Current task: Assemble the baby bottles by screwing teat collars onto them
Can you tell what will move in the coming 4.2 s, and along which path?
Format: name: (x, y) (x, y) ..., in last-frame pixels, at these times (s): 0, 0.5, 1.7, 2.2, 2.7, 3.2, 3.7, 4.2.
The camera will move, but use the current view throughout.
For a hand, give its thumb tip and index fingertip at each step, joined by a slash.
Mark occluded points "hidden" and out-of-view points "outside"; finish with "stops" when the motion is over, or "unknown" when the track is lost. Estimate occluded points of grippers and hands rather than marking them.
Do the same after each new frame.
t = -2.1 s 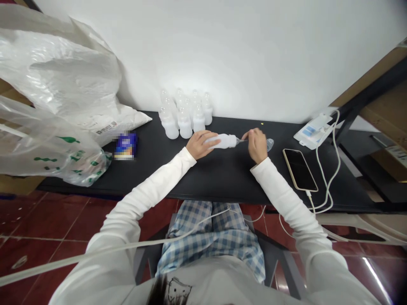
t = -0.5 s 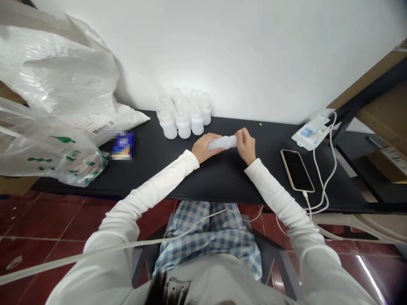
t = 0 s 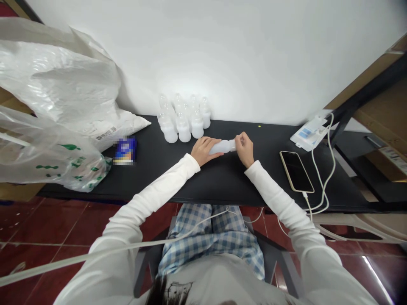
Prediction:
white baby bottle body: (220, 147) (217, 133) (207, 128) (207, 128) (213, 136) (212, 143) stops
white screw collar ring: (232, 146) (223, 126) (208, 118) (213, 122) (219, 127) (225, 147) (223, 146) (224, 150)
clear dome bottle cap: (238, 143) (227, 121) (208, 110) (215, 115) (222, 121) (230, 148) (229, 148) (231, 151)
left hand: (223, 152)/(219, 141) (213, 149)/(209, 136) (212, 149)/(209, 144) (209, 147)/(209, 143) (211, 144)/(208, 134) (210, 136)/(209, 135) (204, 134)/(206, 141) (207, 134)/(206, 136)
right hand: (236, 135)/(237, 140) (216, 134)/(230, 116) (225, 141)/(224, 135) (208, 108)/(209, 95) (215, 117)/(218, 116) (228, 132)/(226, 145) (220, 152)/(220, 148) (227, 142)/(227, 145)

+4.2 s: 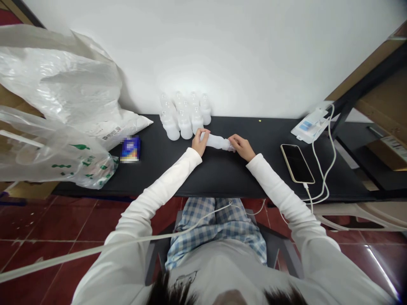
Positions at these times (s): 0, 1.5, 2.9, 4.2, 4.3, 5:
white baby bottle body: (213, 141) (233, 119) (253, 116) stops
white screw collar ring: (226, 145) (242, 142) (242, 142) (223, 137) (223, 135) (226, 132)
clear dome bottle cap: (232, 147) hidden hidden (232, 137) (232, 137) (267, 132)
left hand: (208, 130)/(208, 133) (216, 140)/(214, 135) (217, 141)/(221, 141) (223, 128)/(216, 136) (220, 127)/(214, 135) (226, 128)/(223, 135)
right hand: (229, 138)/(228, 141) (228, 121)/(237, 113) (236, 126)/(242, 131) (223, 140)/(224, 134) (225, 138)/(225, 134) (234, 133)/(232, 129)

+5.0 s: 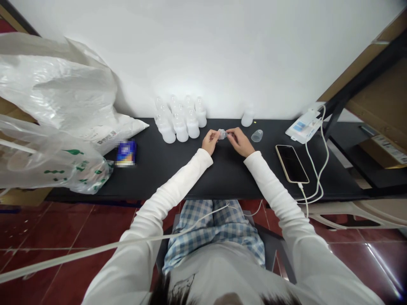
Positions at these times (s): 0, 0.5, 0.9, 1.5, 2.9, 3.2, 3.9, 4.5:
white baby bottle body: (193, 130) (193, 130) (193, 130) (193, 130) (207, 128) (223, 134) (220, 139) (204, 136)
white screw collar ring: (192, 121) (192, 121) (192, 121) (192, 121) (213, 120) (234, 134) (234, 136) (233, 131)
clear dome bottle cap: (191, 114) (191, 114) (191, 114) (191, 114) (217, 115) (240, 134) (240, 135) (240, 131)
clear silicone teat: (226, 134) (226, 138) (235, 132) (236, 134) (232, 133) stops
left hand: (221, 130)/(218, 137) (224, 133)/(222, 135) (215, 130)/(209, 133) (215, 132)/(213, 124) (210, 131)/(206, 122) (219, 138)/(228, 137) (225, 142)/(223, 133) (204, 122)/(213, 134)
right hand: (229, 135)/(227, 131) (224, 138)/(228, 138) (236, 136)/(233, 131) (240, 133)/(243, 126) (240, 127)/(237, 126) (242, 126)/(235, 132) (238, 126)/(237, 134) (240, 135)/(232, 137)

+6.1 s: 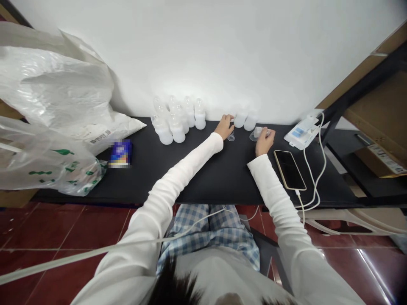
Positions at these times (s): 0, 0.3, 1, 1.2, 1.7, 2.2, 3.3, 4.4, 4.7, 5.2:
white screw collar ring: (258, 132) (246, 135) (217, 141) (216, 141) (215, 142) (221, 142) (206, 139) (219, 142) (216, 146) (204, 136)
clear dome bottle cap: (265, 133) (254, 136) (224, 143) (223, 142) (222, 143) (229, 142) (242, 133) (256, 133) stops
clear silicone teat: hidden hidden hidden hidden hidden hidden (208, 139) (223, 142) (220, 147) (238, 134)
left hand: (232, 127)/(235, 120) (232, 146)/(232, 142) (218, 133)/(214, 142) (217, 132)/(212, 142) (218, 135)/(214, 141) (223, 139)/(218, 143) (208, 127)/(204, 137) (220, 137)/(219, 137) (219, 138)/(218, 144) (206, 133)/(200, 134)

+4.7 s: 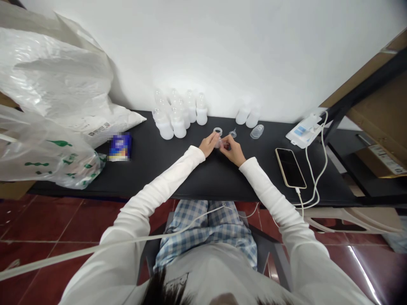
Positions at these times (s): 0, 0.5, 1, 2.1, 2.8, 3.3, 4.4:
white baby bottle body: (179, 129) (179, 129) (179, 129) (195, 125) (219, 138) (211, 139) (204, 131)
white screw collar ring: (218, 142) (206, 132) stops
white screw collar ring: (177, 119) (177, 119) (177, 119) hidden (232, 139) hidden (245, 129)
clear dome bottle cap: (176, 111) (176, 111) (176, 111) hidden (239, 140) hidden (254, 134)
clear silicone teat: (222, 143) (240, 130) (240, 136) hidden hidden hidden (240, 136)
left hand: (221, 134)/(219, 140) (208, 129)/(202, 130) (210, 133)/(206, 128) (202, 127)/(199, 117) (225, 146)/(221, 130) (215, 145)/(212, 133) (208, 134)/(203, 126)
right hand: (219, 145)/(222, 145) (238, 134)/(239, 131) (240, 138)/(244, 129) (239, 133)/(236, 131) (235, 134)/(237, 140) unknown

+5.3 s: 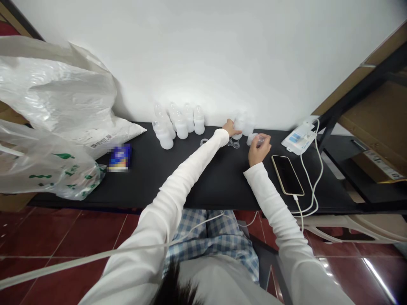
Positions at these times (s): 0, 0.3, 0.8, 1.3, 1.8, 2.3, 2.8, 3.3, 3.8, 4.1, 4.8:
white screw collar ring: (251, 139) (243, 140) (228, 143) (217, 144) (197, 137) (208, 139) (214, 149) (214, 153) (213, 153) (213, 154) (193, 140)
clear dome bottle cap: (259, 141) (251, 142) (236, 146) (224, 147) (258, 135) (256, 135) stops
clear silicone teat: hidden hidden hidden hidden (202, 137) (211, 139) (218, 149) (216, 152) (216, 152) (216, 154) (247, 143)
left hand: (240, 132)/(234, 123) (238, 143)/(238, 142) (227, 144)/(223, 149) (218, 138)/(213, 145) (195, 130)/(193, 137) (207, 138)/(204, 141) (214, 141)/(211, 147) (213, 144)/(217, 149) (214, 143)/(214, 149) (213, 141)/(215, 150) (195, 138)/(190, 135)
right hand: (257, 136)/(256, 136) (248, 137)/(249, 141) (231, 141)/(232, 144) (223, 150)/(217, 146) (252, 133)/(259, 123) (249, 135)/(259, 127) (214, 154)/(216, 146) (215, 154)/(218, 154) (213, 154)/(217, 154) (215, 155)/(217, 156) (245, 143)/(247, 140)

